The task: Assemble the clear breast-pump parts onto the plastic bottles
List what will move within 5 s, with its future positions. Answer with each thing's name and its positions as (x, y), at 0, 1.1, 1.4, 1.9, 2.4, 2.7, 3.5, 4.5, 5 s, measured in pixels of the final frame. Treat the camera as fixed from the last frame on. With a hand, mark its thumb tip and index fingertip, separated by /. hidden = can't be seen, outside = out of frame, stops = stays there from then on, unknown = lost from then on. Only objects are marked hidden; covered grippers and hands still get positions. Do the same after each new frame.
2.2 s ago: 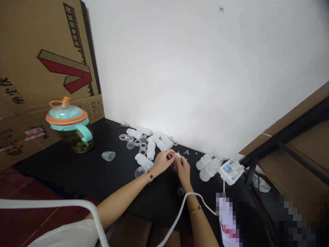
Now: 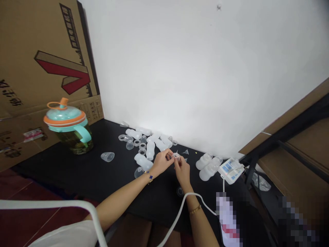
right hand: (175, 157)/(175, 163) (175, 158)/(175, 159) stops

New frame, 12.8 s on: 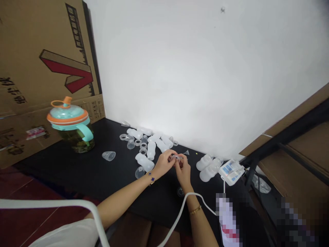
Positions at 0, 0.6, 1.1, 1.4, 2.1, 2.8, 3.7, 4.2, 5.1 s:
clear screw ring with silicone teat: (176, 157) (172, 157) (173, 157) (174, 157) (183, 156) (181, 156) (174, 161) (175, 161) (183, 156)
translucent plastic bottle: (151, 151) (151, 151) (151, 151) (151, 151) (151, 151) (151, 151) (152, 148) (153, 149) (172, 158)
left hand: (175, 157)/(177, 156) (171, 157)/(173, 156) (173, 155)/(173, 155) (177, 155)/(175, 151) (178, 156)/(176, 155) (175, 152)/(174, 152) (154, 145)/(157, 143) (154, 152)/(161, 150) (173, 163)/(173, 154)
right hand: (176, 159)/(176, 156) (172, 162)/(172, 155) (172, 161)/(178, 151) (178, 158)/(178, 152) (186, 154)/(185, 153) (185, 155)/(185, 154) (175, 160)/(175, 158) (176, 159)/(176, 157) (187, 153)/(185, 154)

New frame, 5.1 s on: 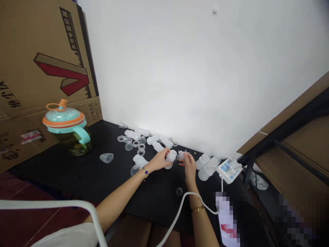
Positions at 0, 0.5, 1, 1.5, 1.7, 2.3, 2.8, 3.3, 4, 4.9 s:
translucent plastic bottle: (170, 158) (172, 161) (172, 162) stops
left hand: (171, 163)/(171, 154) (176, 168)/(177, 155) (177, 161)/(177, 154) (178, 163)/(178, 156) (177, 164)/(177, 156) (178, 167)/(177, 158) (178, 165)/(177, 158) stops
right hand: (184, 153)/(183, 154) (187, 153)/(187, 152) (185, 154)/(187, 152) (186, 153)/(186, 152) (183, 155)/(183, 152) (178, 157)/(177, 154) stops

